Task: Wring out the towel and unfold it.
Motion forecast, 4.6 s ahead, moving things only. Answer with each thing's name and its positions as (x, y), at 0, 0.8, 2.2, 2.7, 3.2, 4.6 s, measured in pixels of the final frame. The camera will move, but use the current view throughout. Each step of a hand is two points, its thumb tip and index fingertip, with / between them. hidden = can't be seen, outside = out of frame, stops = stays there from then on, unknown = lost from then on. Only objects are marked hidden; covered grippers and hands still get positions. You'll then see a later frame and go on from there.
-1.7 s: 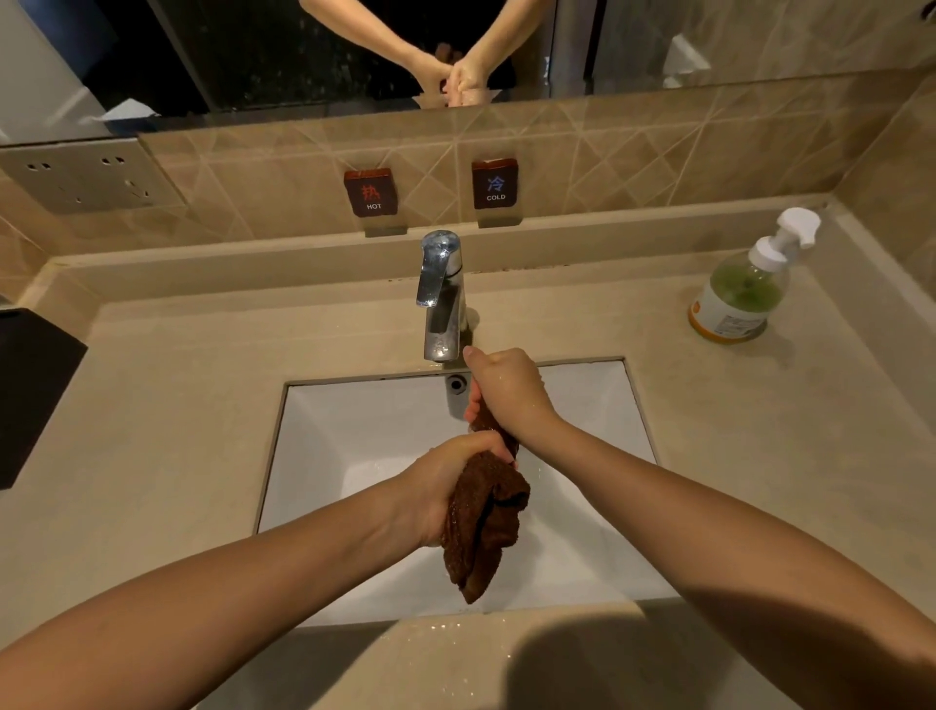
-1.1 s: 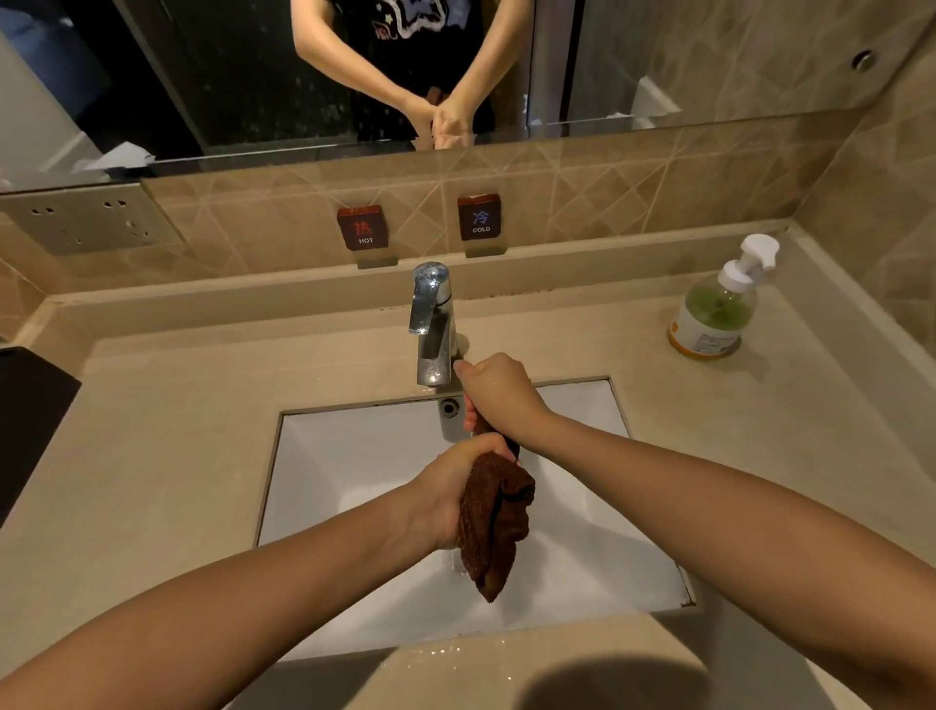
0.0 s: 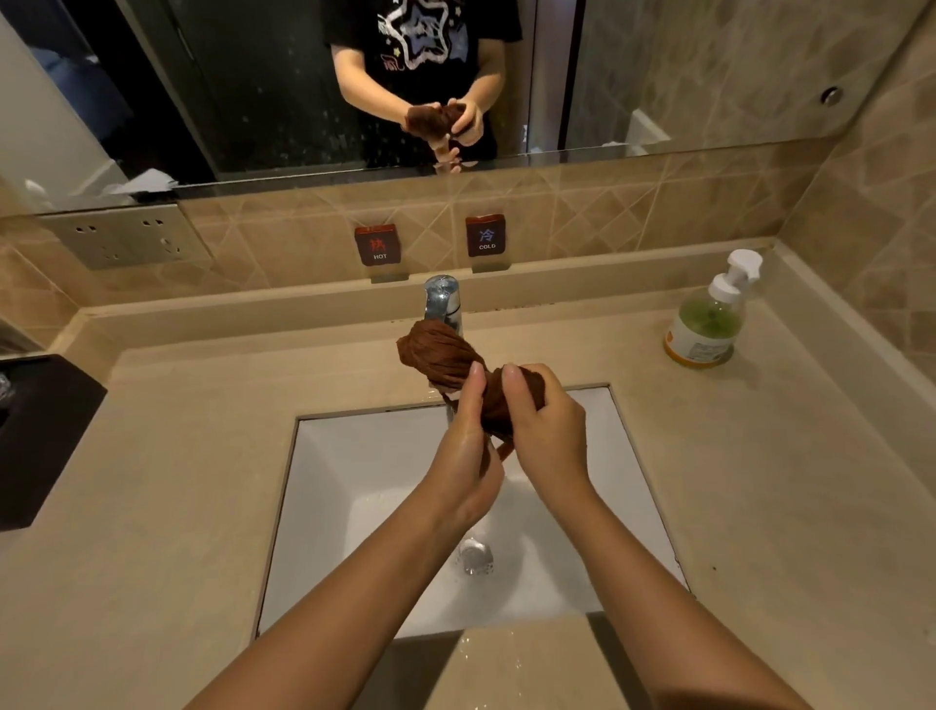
brown towel: (468, 375) (502, 484) (529, 489) (533, 523) (538, 537) (563, 549)
left hand: (482, 371)/(513, 364) (540, 504)/(541, 492) (547, 472)/(559, 491) (563, 502)/(566, 509) (555, 515)/(551, 516) (599, 498)/(618, 525)
right hand: (508, 366)/(501, 379) (498, 397)/(533, 432) unknown

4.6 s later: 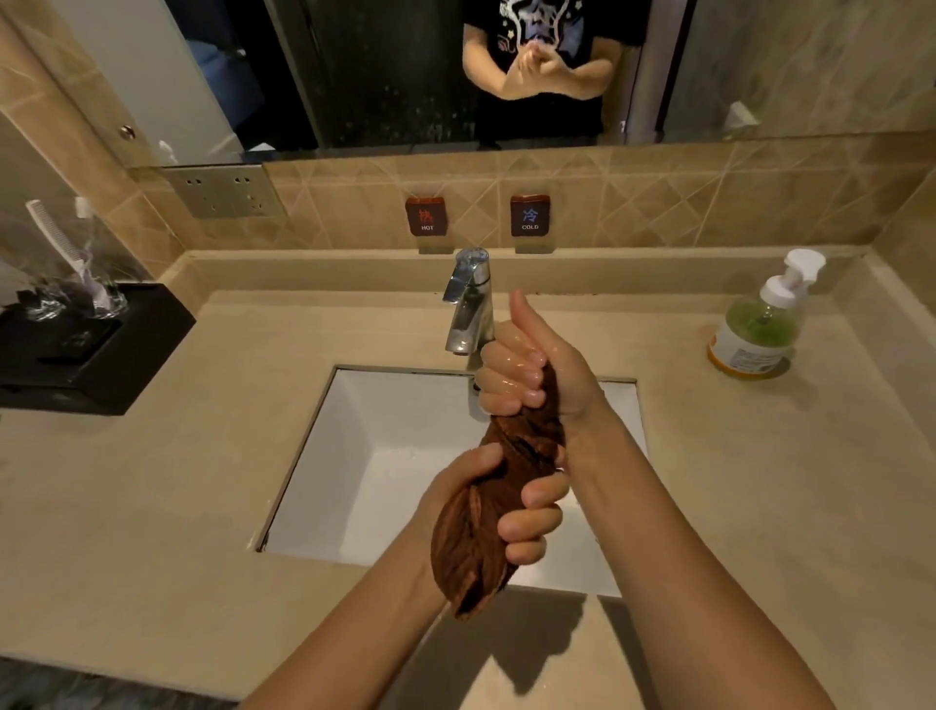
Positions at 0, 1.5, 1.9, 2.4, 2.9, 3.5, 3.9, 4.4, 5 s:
brown towel: (500, 490) (486, 419) (479, 416) (469, 476) (496, 457) (650, 379) (640, 314) (741, 335) (797, 394)
left hand: (538, 446)/(560, 481) (527, 388)/(529, 404) (516, 401)/(519, 422) (500, 473)/(499, 468) (529, 461)/(533, 458) (637, 401)/(622, 371) (615, 244)/(632, 241) (709, 224)/(737, 262) (671, 366)/(700, 355)
right hand: (502, 293)/(532, 363) (513, 286)/(501, 331) (524, 298)/(487, 332) (500, 340)/(481, 371) (573, 331)/(550, 359) (699, 350)/(693, 350) (732, 453)/(748, 407) (784, 311)/(755, 310) outside/(929, 334)

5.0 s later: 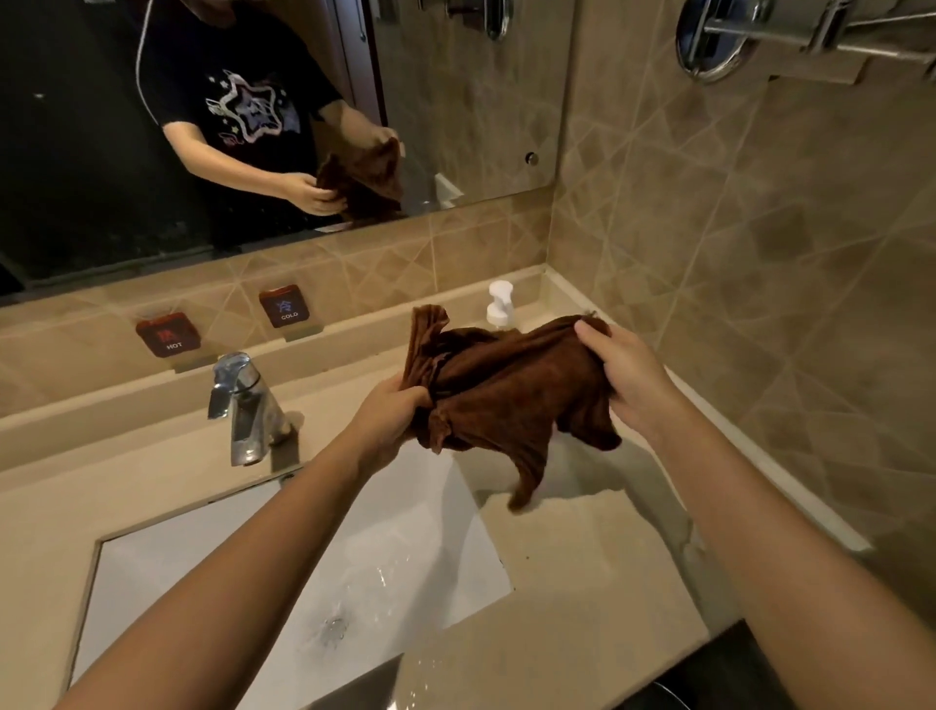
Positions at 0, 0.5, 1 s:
brown towel: (512, 392) (550, 391) (548, 360)
left hand: (430, 404)/(447, 387) (430, 383)/(441, 378) (460, 340)/(471, 333)
right hand: (572, 324)/(557, 328) (598, 308)/(587, 311) (611, 281)/(617, 284)

